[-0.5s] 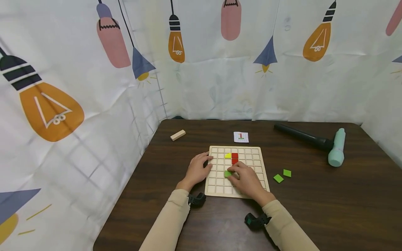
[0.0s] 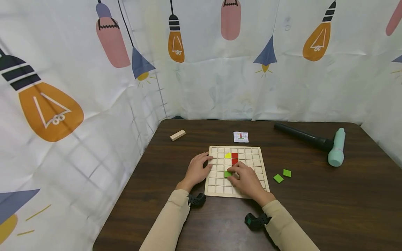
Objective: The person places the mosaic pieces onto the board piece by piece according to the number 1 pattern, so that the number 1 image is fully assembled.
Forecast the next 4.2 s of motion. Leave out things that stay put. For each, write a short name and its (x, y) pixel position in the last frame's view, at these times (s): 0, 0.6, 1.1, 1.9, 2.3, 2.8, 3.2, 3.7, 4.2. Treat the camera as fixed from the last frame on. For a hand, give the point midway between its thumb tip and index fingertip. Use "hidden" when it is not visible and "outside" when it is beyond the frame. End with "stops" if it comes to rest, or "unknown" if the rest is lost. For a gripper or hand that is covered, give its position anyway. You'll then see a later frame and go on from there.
right hand: (222, 176) (222, 176) (229, 172) (256, 162) (269, 161) (280, 164) (285, 171) stops

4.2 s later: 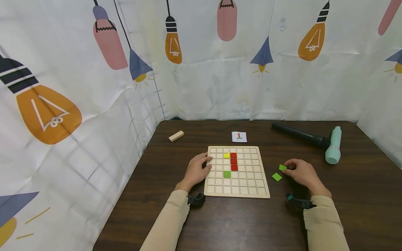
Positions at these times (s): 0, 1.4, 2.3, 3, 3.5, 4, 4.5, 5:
green square mosaic tile: (283, 167) (259, 166) (243, 170) (237, 174) stops
right hand: (281, 170) (254, 168) (238, 173) (231, 177) stops

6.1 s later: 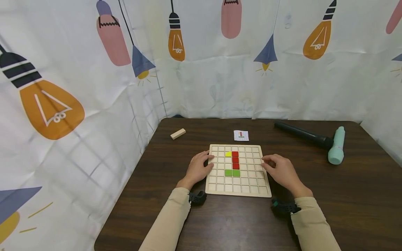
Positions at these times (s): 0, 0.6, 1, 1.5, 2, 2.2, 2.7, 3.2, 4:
green square mosaic tile: (279, 176) (279, 176) (279, 176) (278, 177) (277, 176) (277, 174) (276, 172) (274, 170) (269, 166)
right hand: (258, 164) (268, 166) (273, 172) (275, 178) (272, 178) (272, 176) (272, 175) (271, 171) (265, 168)

